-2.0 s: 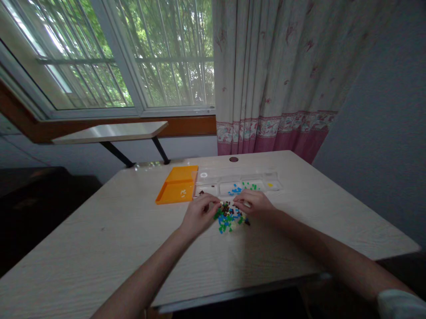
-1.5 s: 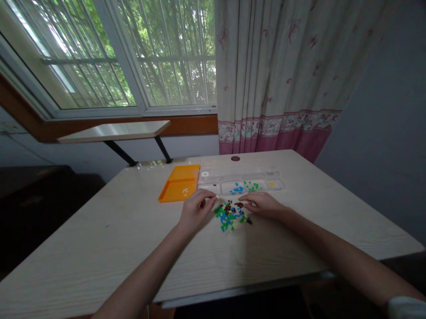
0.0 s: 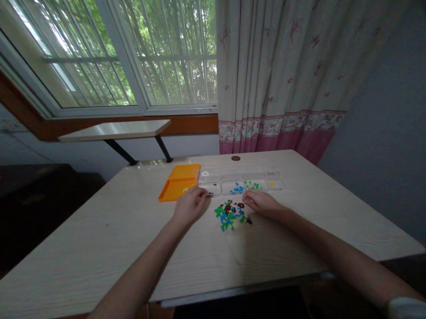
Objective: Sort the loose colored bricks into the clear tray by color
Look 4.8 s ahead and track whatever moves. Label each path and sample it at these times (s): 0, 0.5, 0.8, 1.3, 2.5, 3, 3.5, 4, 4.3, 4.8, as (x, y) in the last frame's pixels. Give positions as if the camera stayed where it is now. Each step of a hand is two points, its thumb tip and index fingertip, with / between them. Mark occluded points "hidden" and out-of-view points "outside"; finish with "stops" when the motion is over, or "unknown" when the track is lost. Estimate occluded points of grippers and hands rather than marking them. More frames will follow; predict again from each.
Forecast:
small yellow brick: hidden hidden hidden (233, 206) (248, 189) (247, 191) (271, 178) (272, 180) hidden hidden
left hand: (206, 195)/(207, 194) (231, 210)/(232, 209) (231, 210)/(233, 209) (231, 210)/(233, 209) (215, 206)/(221, 203) (216, 210)/(222, 208) (217, 209)/(223, 207) (218, 208)/(221, 208) (219, 205)/(222, 205) (232, 206)/(233, 207)
right hand: (246, 201)/(245, 203) (233, 207)/(234, 210) (233, 207)/(233, 209) (233, 207)/(233, 210) (251, 192)/(249, 192) (251, 194)/(249, 194) (274, 178)/(272, 178) (275, 178)/(273, 179) (251, 197)/(249, 198) (235, 208)/(230, 204)

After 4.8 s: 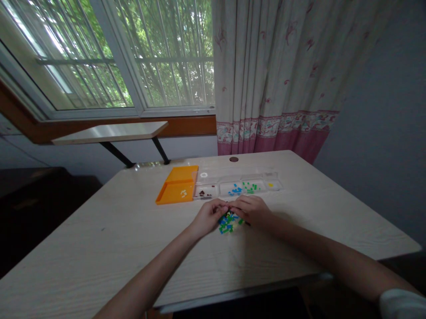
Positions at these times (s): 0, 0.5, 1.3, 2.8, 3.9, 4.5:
small white brick: hidden (230, 208) (216, 197) hidden hidden hidden
left hand: (230, 208)/(231, 209) (227, 209)/(230, 208) (212, 199)/(214, 197) (196, 192)/(196, 190) (230, 213)/(232, 209) (227, 215)/(230, 212)
right hand: (233, 209)/(228, 205) (232, 211)/(231, 207) (243, 203)/(237, 199) (248, 210)/(242, 212) (235, 212)/(233, 209) (235, 213)/(233, 210)

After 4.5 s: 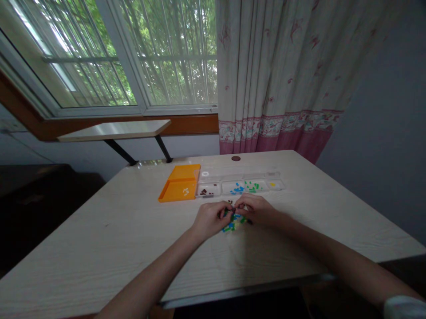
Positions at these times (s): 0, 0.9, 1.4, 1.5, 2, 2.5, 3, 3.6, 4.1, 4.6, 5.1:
small brown brick: (234, 210) (215, 195) (208, 190) (207, 190) hidden hidden hidden hidden hidden hidden hidden
small white brick: hidden hidden hidden hidden hidden (235, 211) (234, 211) (215, 197) (215, 195) (188, 186) hidden
left hand: (229, 213)/(232, 211) (213, 199)/(212, 196) (207, 193)/(206, 192) (207, 192)/(205, 192) (220, 204)/(220, 203) (234, 214)/(230, 213) (232, 214)/(234, 210) (213, 199)/(212, 196) (213, 199)/(212, 196) (189, 186)/(186, 186) (214, 201)/(215, 200)
right hand: (237, 212)/(235, 208) (251, 220)/(246, 217) (251, 216)/(248, 217) (251, 215)/(250, 217) (245, 211)/(245, 212) (233, 212)/(236, 213) (234, 212)/(236, 214) (254, 231)/(250, 222) (250, 225)/(248, 220) (252, 224)/(250, 219) (245, 211)/(245, 214)

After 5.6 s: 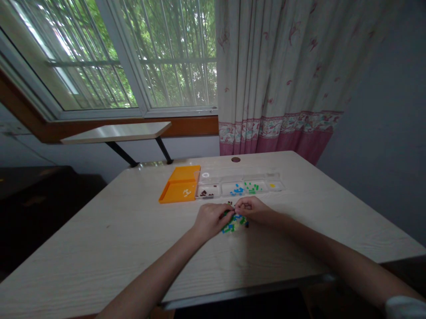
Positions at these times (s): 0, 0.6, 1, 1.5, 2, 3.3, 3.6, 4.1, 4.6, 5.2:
small brown brick: (234, 211) (234, 210) (212, 195) (212, 194) (209, 190) hidden hidden hidden hidden hidden
small blue brick: hidden hidden hidden hidden hidden (235, 212) (234, 211) (236, 206) (251, 189) (250, 189)
left hand: (232, 213)/(232, 211) (229, 210)/(231, 208) (209, 196)/(209, 194) (210, 196)/(210, 194) (208, 193)/(208, 192) (231, 215)/(232, 214) (229, 213)/(231, 213) (226, 210)/(228, 208) (215, 214)/(218, 213) (213, 215)/(216, 218)
right hand: (235, 211)/(236, 213) (236, 208)/(236, 211) (245, 212)/(245, 211) (246, 213)/(239, 212) (246, 212)/(240, 211) (237, 215)/(235, 212) (237, 211)/(235, 211) (239, 207)/(237, 206) (253, 191)/(251, 190) (253, 190)/(251, 189)

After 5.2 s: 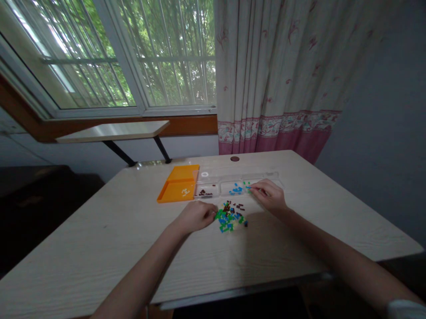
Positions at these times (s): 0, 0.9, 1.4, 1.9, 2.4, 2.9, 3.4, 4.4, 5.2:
small green brick: hidden hidden hidden (231, 211) (231, 211) (249, 189) (250, 188) (253, 182) hidden
left hand: (212, 214)/(214, 217) (212, 214)/(214, 217) (217, 211)/(219, 213) (232, 212)/(229, 216) (233, 212)/(229, 216) (217, 215)/(215, 217) (218, 218)/(218, 216) (216, 220)/(219, 218) (225, 219)/(226, 218)
right hand: (252, 189)/(250, 189) (243, 188)/(241, 186) (238, 211)/(233, 210) (234, 213)/(231, 211) (234, 213)/(232, 211) (252, 191)/(250, 188) (253, 191)/(251, 187) (257, 183)/(254, 181) (234, 218)/(231, 213)

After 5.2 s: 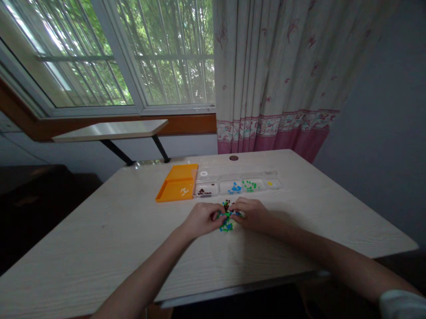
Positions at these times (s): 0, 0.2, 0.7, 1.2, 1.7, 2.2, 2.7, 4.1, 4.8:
long green brick: (228, 214) (229, 215) (229, 214) (245, 188) (247, 184) (248, 184) (251, 181) hidden hidden
left hand: (224, 218)/(224, 217) (225, 218)/(225, 216) (225, 217)/(225, 216) (214, 207)/(215, 206) (218, 211)/(220, 210) (218, 210)/(220, 212) (216, 207)/(218, 207) (228, 210)/(231, 209) (227, 210)/(228, 209)
right hand: (233, 216)/(229, 212) (232, 217)/(230, 213) (232, 218)/(229, 214) (246, 191)/(245, 188) (250, 187)/(248, 184) (251, 187)/(248, 184) (254, 182)/(252, 180) (230, 210)/(229, 212) (232, 209)/(231, 209)

